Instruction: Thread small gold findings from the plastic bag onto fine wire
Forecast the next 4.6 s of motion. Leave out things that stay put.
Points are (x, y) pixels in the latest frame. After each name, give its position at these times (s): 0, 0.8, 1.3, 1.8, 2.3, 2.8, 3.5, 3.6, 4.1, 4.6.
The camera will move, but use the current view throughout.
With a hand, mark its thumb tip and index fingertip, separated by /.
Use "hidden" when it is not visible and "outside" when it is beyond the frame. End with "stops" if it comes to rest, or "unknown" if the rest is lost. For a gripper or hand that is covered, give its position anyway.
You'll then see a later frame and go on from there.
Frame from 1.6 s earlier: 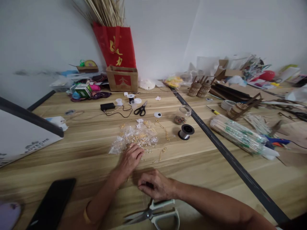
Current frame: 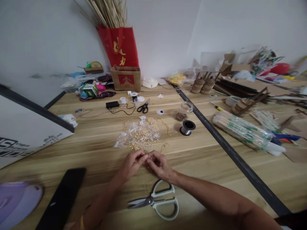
fine wire: (147, 159) (146, 159) (146, 159) (139, 158) (135, 158) (134, 157) (134, 155) (135, 155) (137, 154) (141, 158)
left hand: (148, 156)/(144, 163) (145, 156)/(143, 163) (145, 157)/(144, 162) (136, 153)/(136, 159) (132, 152)/(132, 157) (131, 151)/(131, 155) (133, 151)/(132, 155) (134, 151)/(133, 156) (137, 153)/(134, 157) (141, 158)/(140, 161)
right hand: (147, 160)/(148, 162) (146, 160)/(146, 162) (146, 160)/(147, 162) (160, 149)/(160, 151) (165, 151)/(165, 152) (165, 153)/(166, 154) (166, 155)/(168, 156) (167, 154)/(168, 156) (175, 152)/(176, 155) (183, 152)/(184, 156)

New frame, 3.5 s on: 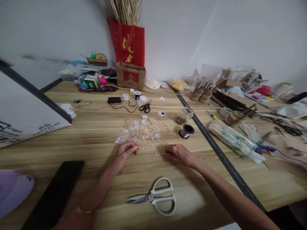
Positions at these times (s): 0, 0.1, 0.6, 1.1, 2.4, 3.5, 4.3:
fine wire: (139, 152) (139, 152) (141, 151) (144, 155) (145, 154) stops
left hand: (138, 147)/(137, 151) (139, 148)/(137, 153) (142, 150)/(138, 154) (144, 155)/(143, 158) (144, 153)/(143, 157) stops
right hand: (168, 154)/(168, 156) (168, 154)/(169, 156) (175, 153)/(176, 155) (183, 153)/(184, 157) (146, 156)/(145, 155) (148, 153)/(147, 155) (149, 153)/(149, 155)

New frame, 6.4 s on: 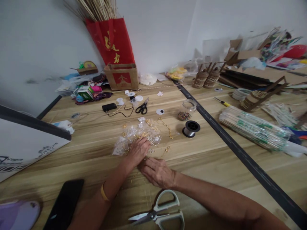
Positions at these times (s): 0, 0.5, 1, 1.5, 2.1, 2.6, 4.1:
small gold finding: hidden (148, 144) (136, 155) (139, 159) (141, 161) (140, 161) (140, 168)
left hand: (149, 145)/(149, 148) (146, 143)/(147, 146) (137, 155)/(135, 156) (139, 160)/(138, 159) (141, 162)/(140, 161) (141, 163)/(140, 163) (142, 171)/(140, 170)

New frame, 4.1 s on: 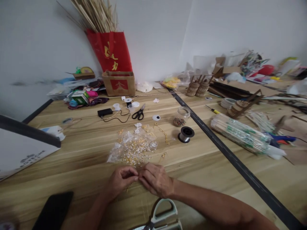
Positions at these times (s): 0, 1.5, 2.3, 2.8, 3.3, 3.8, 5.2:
left hand: (139, 179)/(137, 178) (139, 175)/(138, 176) stops
right hand: (141, 180)/(140, 179) (139, 196)/(140, 196) (142, 176)/(141, 179) stops

